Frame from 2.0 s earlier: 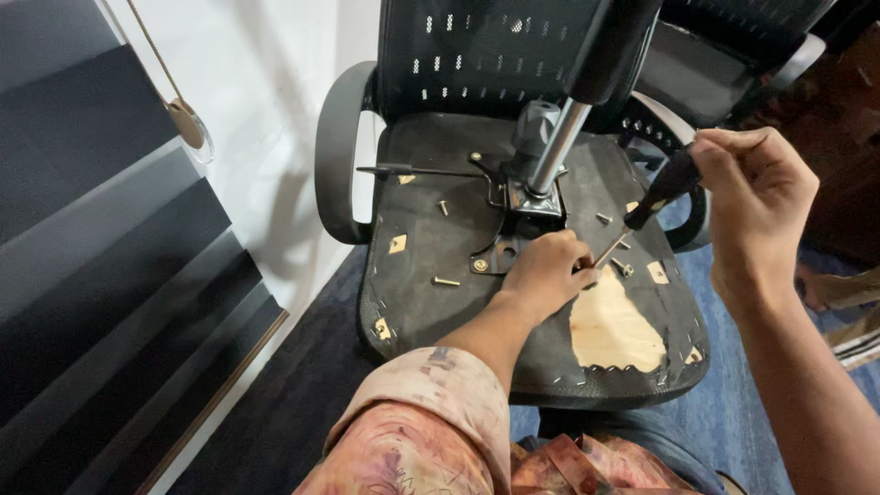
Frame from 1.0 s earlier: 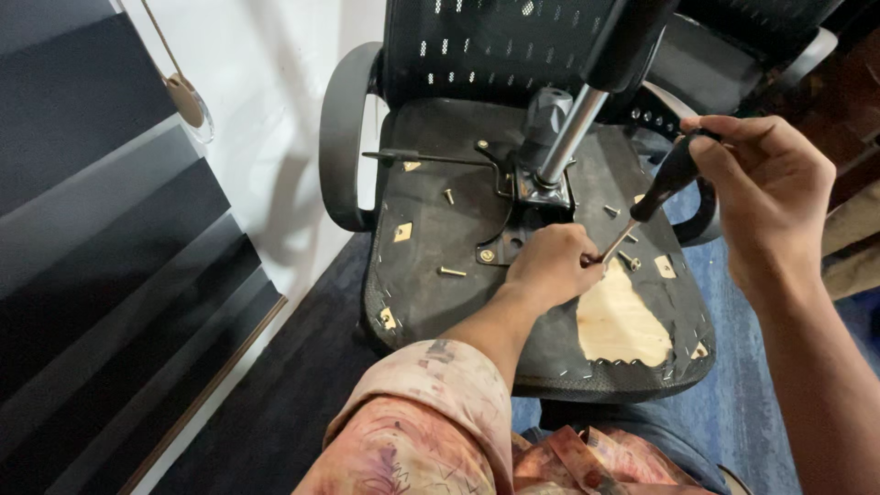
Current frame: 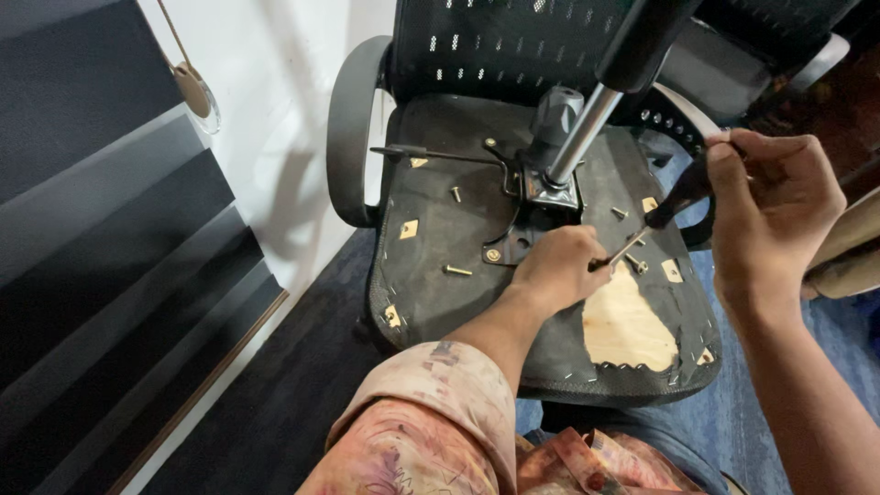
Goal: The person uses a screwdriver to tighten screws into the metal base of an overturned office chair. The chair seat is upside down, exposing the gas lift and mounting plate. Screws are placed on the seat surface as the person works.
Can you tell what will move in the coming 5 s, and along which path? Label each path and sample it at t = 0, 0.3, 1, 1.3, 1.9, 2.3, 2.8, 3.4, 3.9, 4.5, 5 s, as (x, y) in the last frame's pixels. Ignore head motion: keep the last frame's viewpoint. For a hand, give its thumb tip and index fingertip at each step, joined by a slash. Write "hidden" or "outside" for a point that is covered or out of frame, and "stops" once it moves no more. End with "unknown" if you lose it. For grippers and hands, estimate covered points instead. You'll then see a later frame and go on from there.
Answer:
black-handled screwdriver: (674, 202) (676, 204) (674, 206) (677, 202) (682, 208) (676, 209) (685, 206) (684, 198) (694, 203) (683, 205) (681, 204)
right hand: (726, 148)/(736, 149) (737, 138)/(743, 141) (714, 146)/(744, 148) (732, 146)/(745, 145) (718, 142)/(747, 150) (712, 143)/(734, 151) (732, 143)/(745, 149) (732, 149)/(744, 141) (739, 158)/(761, 153) (717, 145)/(740, 158) (714, 144)/(738, 147)

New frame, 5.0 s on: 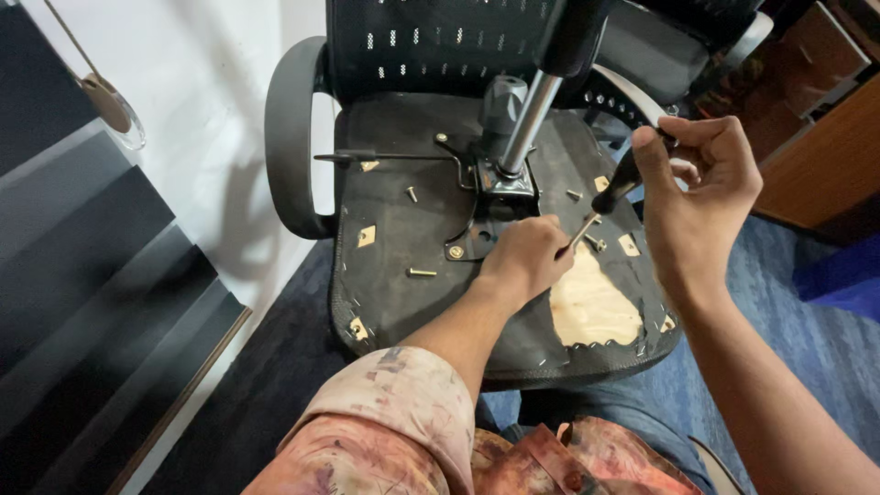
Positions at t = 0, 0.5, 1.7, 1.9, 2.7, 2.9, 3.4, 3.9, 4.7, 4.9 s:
black-handled screwdriver: (617, 187) (609, 185) (638, 188) (637, 186) (636, 186) (630, 185) (623, 187) (626, 181) (628, 185) (635, 189)
left hand: (572, 248)/(563, 255) (577, 254)/(564, 251) (578, 253)/(564, 255) (578, 252)/(569, 250) (578, 255)/(564, 254) (575, 251)/(569, 248) (570, 242)/(573, 247) (573, 244)/(571, 244) (579, 246)/(573, 247) (576, 247)/(579, 241)
right hand: (641, 126)/(664, 128) (640, 143)/(644, 136) (685, 140)/(692, 132) (681, 141)/(688, 128) (686, 144)/(690, 124) (677, 144)/(678, 126) (645, 147)/(664, 132) (657, 134)/(673, 111) (670, 142)/(668, 128) (665, 137)/(690, 136)

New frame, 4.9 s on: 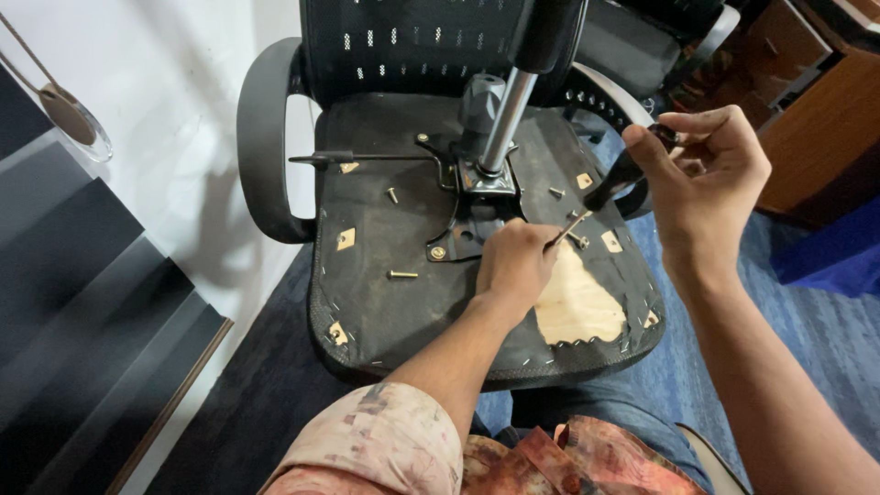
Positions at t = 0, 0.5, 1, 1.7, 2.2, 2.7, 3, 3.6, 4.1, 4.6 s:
left hand: (557, 244)/(559, 238) (555, 243)/(553, 245) (554, 241)/(549, 244) (553, 245)/(551, 245) (550, 243)/(548, 248) (547, 247)/(552, 247) (555, 243)/(554, 244) (557, 242)/(552, 243) (558, 241)/(549, 244) (574, 228)/(543, 237)
right hand: (638, 130)/(662, 128) (658, 113)/(665, 132) (651, 133)/(644, 121) (632, 130)/(653, 132) (635, 126)/(652, 117) (620, 141)/(641, 119) (608, 140)/(643, 127) (607, 146)/(645, 132) (620, 141)/(638, 116) (623, 136)/(636, 105)

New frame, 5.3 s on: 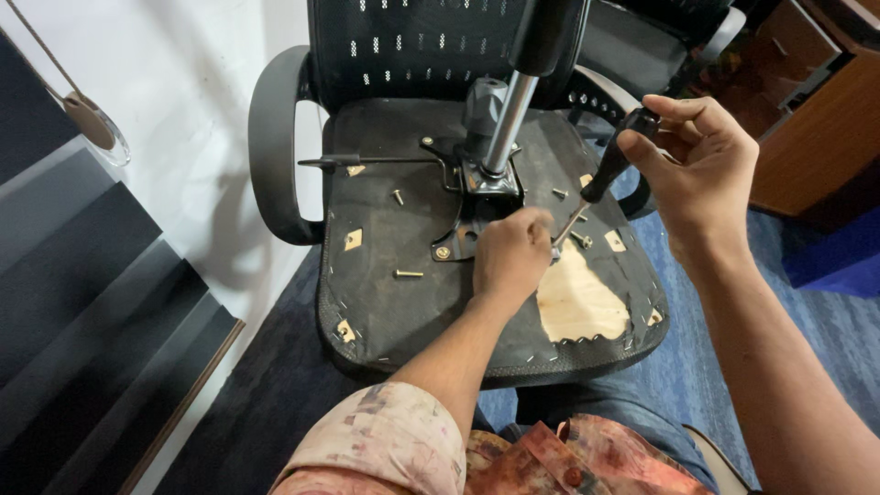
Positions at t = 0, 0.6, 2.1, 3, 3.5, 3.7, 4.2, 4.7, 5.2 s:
black-handled screwdriver: (606, 173) (602, 172) (598, 181) (603, 180) (603, 180) (601, 178) (598, 182) stops
left hand: (543, 225)/(551, 218) (562, 243)/(556, 238) (551, 245)/(550, 246) (560, 247)/(550, 245) (558, 244)/(552, 241) (564, 239)/(555, 237) (572, 229)/(550, 262) (551, 223)/(536, 244) (545, 224)/(535, 257)
right hand: (624, 136)/(643, 106) (626, 129)/(638, 109) (623, 128)/(636, 122) (649, 135)/(651, 115) (644, 116)/(650, 126) (651, 127)/(652, 130) (624, 127)/(649, 130) (623, 126)/(651, 135) (615, 132)/(638, 138)

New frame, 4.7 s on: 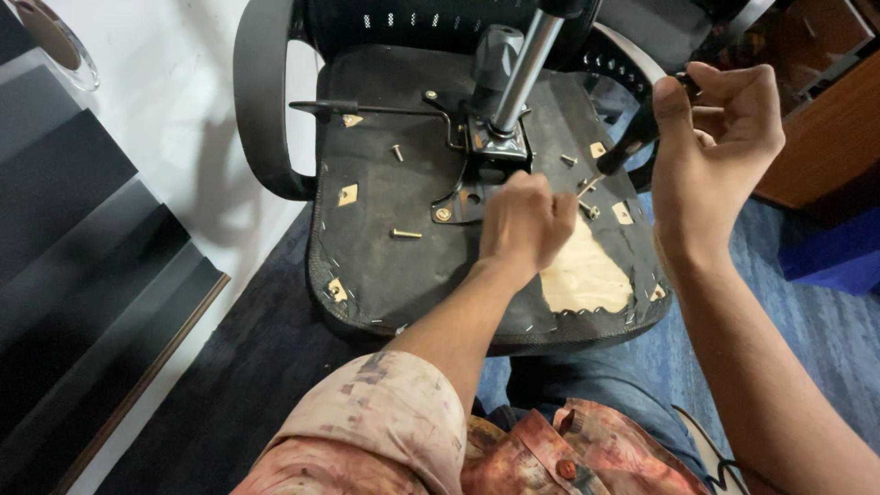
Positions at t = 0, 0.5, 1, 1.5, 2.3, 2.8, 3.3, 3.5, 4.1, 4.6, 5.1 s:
left hand: (564, 189)/(545, 211) (557, 190)/(542, 225) (564, 210)/(555, 216) (565, 217)/(557, 211) (566, 215)/(557, 212) (566, 216)/(558, 213) (559, 209)/(558, 211) (560, 214)/(560, 211) (551, 211)/(553, 218) (566, 217)/(562, 210) (565, 216)/(559, 215)
right hand: (665, 75)/(694, 88) (654, 83)/(678, 92) (641, 85)/(669, 92) (661, 71)/(683, 81) (684, 75)/(702, 79) (679, 64)/(712, 83) (679, 78)/(697, 88) (681, 83)/(693, 75) (660, 77)/(696, 88) (674, 75)/(695, 84) (688, 80)/(694, 77)

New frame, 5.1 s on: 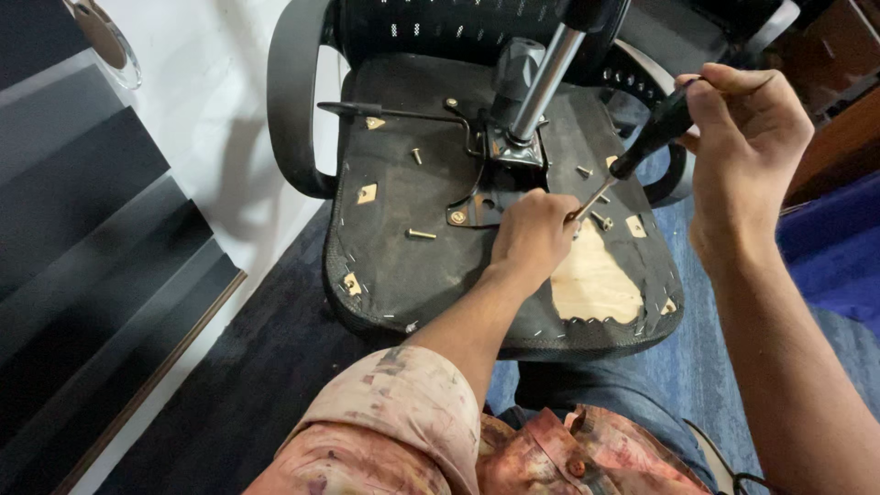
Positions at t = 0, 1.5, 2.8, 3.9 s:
right hand: (702, 94)/(708, 91) (693, 79)/(704, 72) (714, 90)/(723, 88) (723, 104)/(722, 91)

